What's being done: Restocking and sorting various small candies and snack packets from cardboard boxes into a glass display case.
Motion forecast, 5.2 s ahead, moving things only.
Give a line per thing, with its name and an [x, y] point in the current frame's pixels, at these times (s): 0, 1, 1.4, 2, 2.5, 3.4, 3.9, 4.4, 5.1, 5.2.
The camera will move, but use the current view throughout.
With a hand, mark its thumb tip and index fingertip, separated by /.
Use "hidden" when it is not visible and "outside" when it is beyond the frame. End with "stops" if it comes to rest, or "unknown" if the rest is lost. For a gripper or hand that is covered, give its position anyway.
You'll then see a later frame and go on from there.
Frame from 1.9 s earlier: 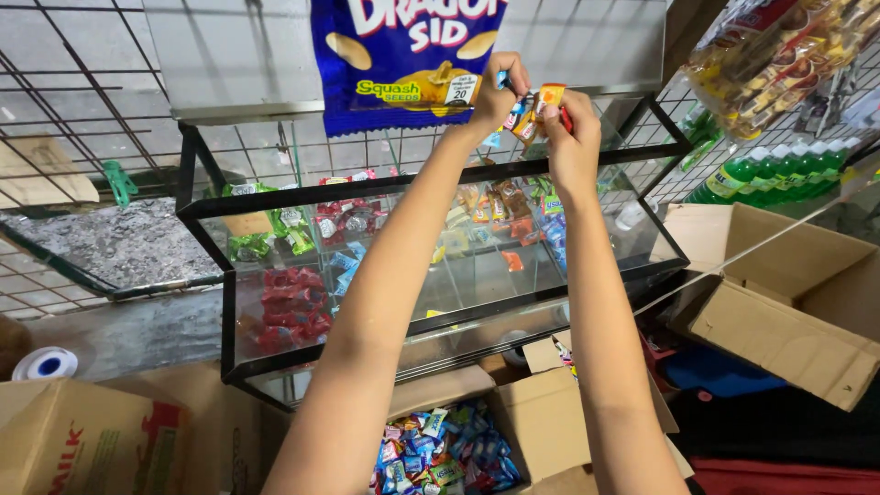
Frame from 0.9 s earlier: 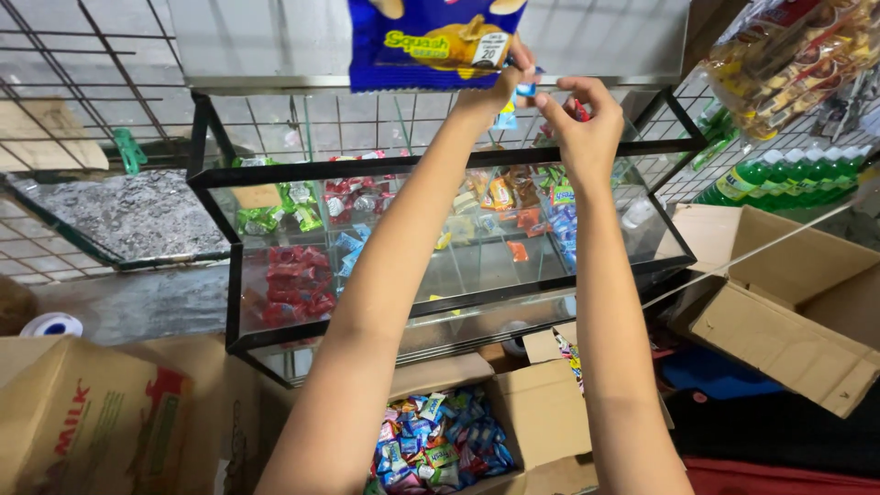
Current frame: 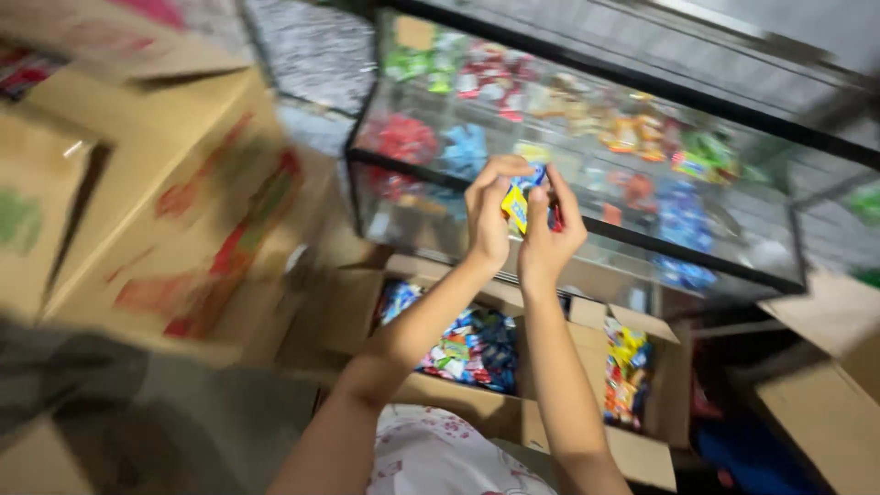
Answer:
handful of mostly blue wrapped candies: [523, 195] outside outside [374, 432] [441, 371] [497, 340] [457, 321] [488, 294] [523, 274] [503, 264]
red wrapped candy: [557, 217] [407, 459] outside [462, 430] [506, 379] [591, 337] [539, 297] [539, 300] [553, 313] [539, 296]
light blue wrapped candy: hidden hidden hidden hidden hidden [564, 315] [497, 284] hidden hidden hidden
left hand: [518, 177]/[525, 174] outside outside [387, 421]/[383, 405] [458, 367]/[452, 365] [499, 348]/[503, 322] [470, 319]/[471, 302] [505, 302]/[504, 268] [534, 276]/[541, 262] [518, 263]/[521, 250]
right hand: [539, 186]/[553, 165] [368, 481]/[371, 470] outside [393, 372]/[386, 389] [471, 378]/[467, 369] [581, 320]/[569, 307] [507, 291]/[513, 276] [512, 285]/[506, 277] [541, 294]/[538, 274] [523, 278]/[515, 263]

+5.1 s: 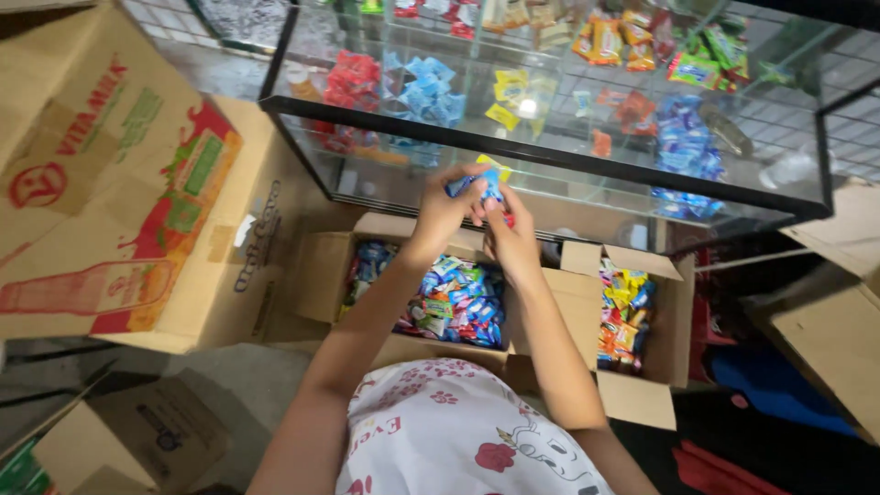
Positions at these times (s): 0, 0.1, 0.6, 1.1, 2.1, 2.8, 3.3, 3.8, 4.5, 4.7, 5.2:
handful of mostly blue wrapped candies: [473, 184] [452, 178] [420, 160] [569, 231] hidden hidden hidden hidden hidden hidden hidden
red wrapped candy: [507, 219] [492, 204] [460, 170] [600, 259] [731, 239] [705, 248] [482, 224] hidden hidden hidden hidden
handful of assorted wrapped candies: hidden hidden hidden hidden hidden hidden hidden hidden [439, 279] [447, 295] [422, 298]
left hand: [485, 185]/[491, 170] [467, 174]/[470, 161] [419, 147]/[416, 131] [566, 223]/[556, 238] [753, 189]/[763, 160] [677, 207]/[715, 174] [476, 235]/[473, 225] [369, 186]/[365, 182] [452, 330]/[448, 291] [448, 312]/[443, 296] [441, 310]/[427, 287]
right hand: [492, 200]/[488, 182] [473, 188]/[465, 175] [437, 162]/[448, 144] [579, 235]/[578, 235] [776, 213]/[758, 210] [745, 244]/[710, 241] [484, 238]/[487, 218] [394, 342]/[377, 289] [483, 281]/[474, 262] [498, 287]/[483, 270] [481, 278]/[475, 283]

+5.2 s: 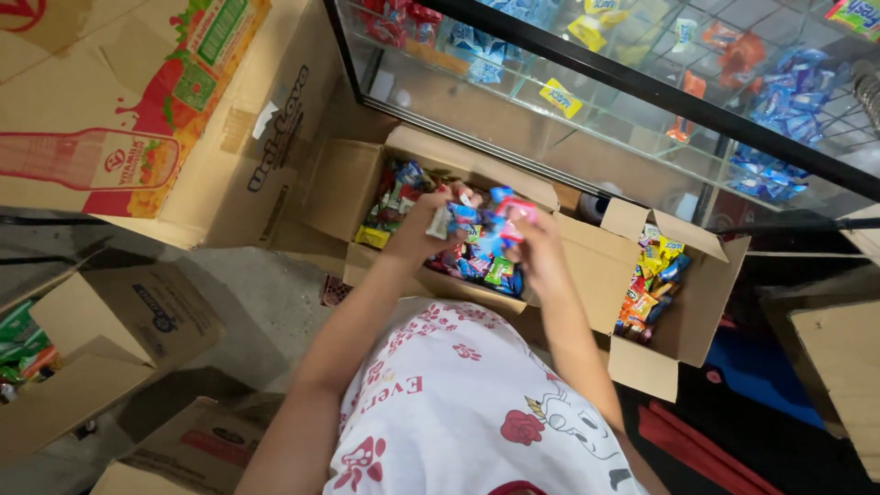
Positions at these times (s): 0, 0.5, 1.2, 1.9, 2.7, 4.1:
handful of assorted wrapped candies: [448, 220] [452, 224] [457, 203] [572, 237] [601, 169] outside
pink wrapped candy: [518, 212] [518, 218] [518, 216] [806, 228] [639, 189] outside
blue wrapped candies: [502, 198] [513, 196] hidden hidden [666, 209] outside
left hand: [464, 237]/[457, 208] [455, 196]/[467, 201] [482, 209]/[477, 211] [592, 220]/[600, 224] [621, 174]/[634, 152] outside
right hand: [515, 211]/[507, 215] [508, 218]/[506, 199] [505, 215]/[499, 203] [830, 213]/[836, 211] [657, 191]/[655, 184] outside

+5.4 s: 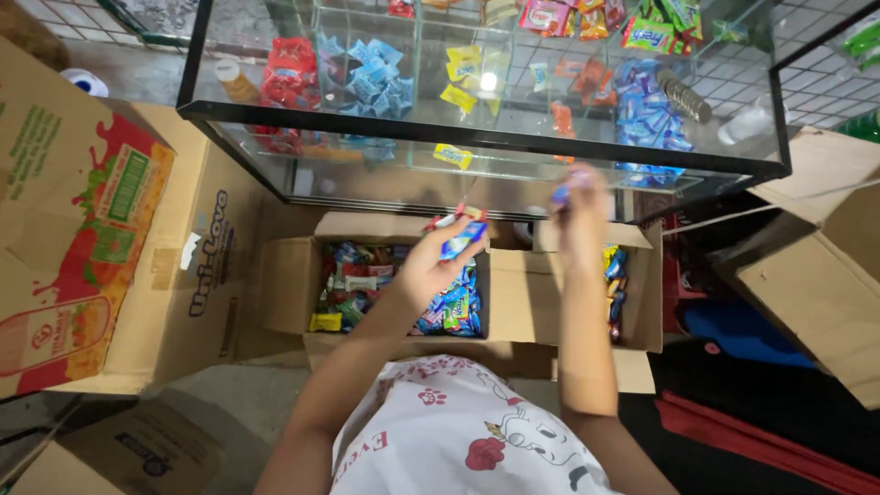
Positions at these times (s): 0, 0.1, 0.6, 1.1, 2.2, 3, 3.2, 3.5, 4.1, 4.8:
handful of assorted wrapped candies: [459, 232] [478, 225] [558, 204] [582, 219] [527, 268] [543, 250] [522, 236] [379, 204] [281, 0] outside
blue wrapped candies: [561, 197] hidden hidden hidden hidden [640, 265] [575, 259] [452, 245] [456, 138] outside
red and white wrapped candy: hidden hidden hidden hidden hidden [641, 207] [575, 199] [414, 199] outside hidden
left hand: [461, 221]/[465, 211] [483, 218]/[487, 209] [565, 201]/[569, 193] [601, 208]/[612, 201] [537, 261]/[552, 270] [555, 237]/[575, 247] [533, 225]/[543, 233] [400, 200]/[398, 195] outside/[296, 24] outside
right hand: [576, 177]/[574, 177] [635, 161]/[638, 163] [584, 209]/[596, 190] [614, 217]/[602, 208] [706, 178]/[707, 175] [660, 205]/[644, 189] [597, 190]/[565, 193] [434, 198]/[416, 200] outside outside

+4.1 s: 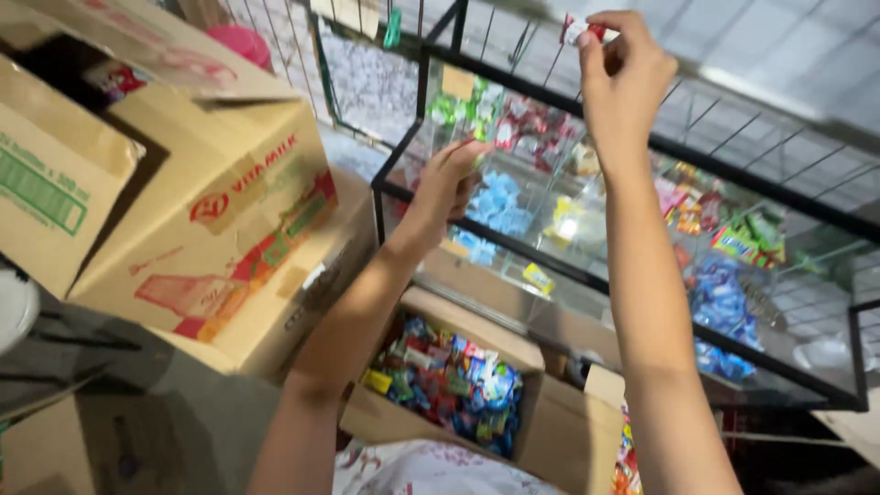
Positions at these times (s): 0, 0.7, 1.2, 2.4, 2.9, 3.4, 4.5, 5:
handful of assorted wrapped candies: [477, 151] [552, 65] hidden hidden hidden hidden hidden hidden
blue wrapped candies: [555, 271] [623, 119] [621, 215] [594, 405] [607, 361] [589, 381] [740, 368] [711, 369]
green Fresh candy packet: hidden hidden [535, 143] [549, 342] [552, 335] [577, 319] hidden hidden
pale green Maxx candy: hidden hidden [569, 152] [594, 350] hidden hidden hidden hidden
left hand: [481, 149]/[477, 165] [549, 68]/[553, 76] [569, 172]/[563, 131] [550, 341]/[557, 340] [553, 338]/[553, 334] [573, 330]/[565, 325] unknown
right hand: [587, 32]/[595, 28] [578, 43]/[579, 42] [579, 144]/[579, 147] [615, 359]/[611, 357] [627, 314]/[626, 304] [597, 330]/[600, 328] [801, 325]/[767, 312] [763, 327]/[738, 317]

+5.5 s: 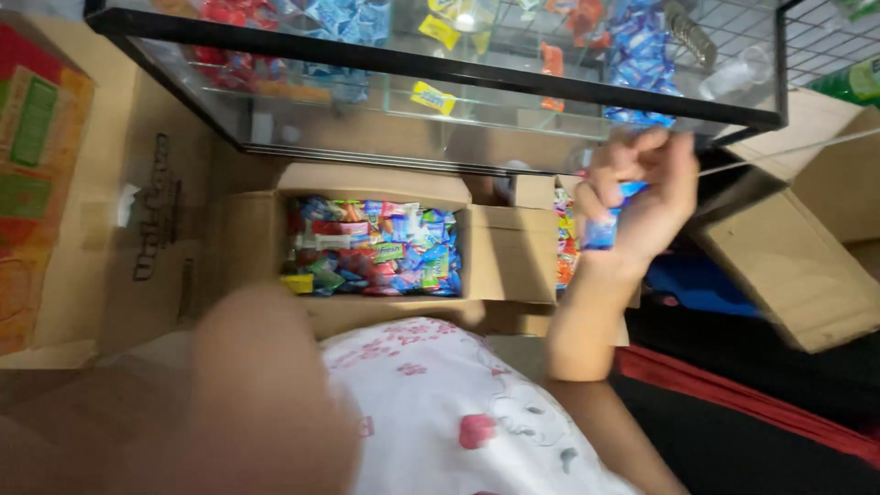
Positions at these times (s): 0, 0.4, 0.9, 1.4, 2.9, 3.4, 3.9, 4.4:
blue wrapped candies: [609, 216] [513, 249] [497, 241] [475, 225] hidden hidden hidden hidden
small red and pink candy: hidden hidden hidden hidden [507, 205] [335, 218] [374, 222] [420, 248]
bunch of yellow and pink candies: hidden hidden hidden hidden hidden hidden [515, 228] [487, 258]
right hand: [683, 133]/[633, 145] [530, 182]/[524, 192] [533, 195]/[508, 197] [524, 240]/[494, 186] [561, 178]/[551, 197] [523, 199]/[513, 206] [506, 233]/[510, 217] [489, 271]/[490, 261]

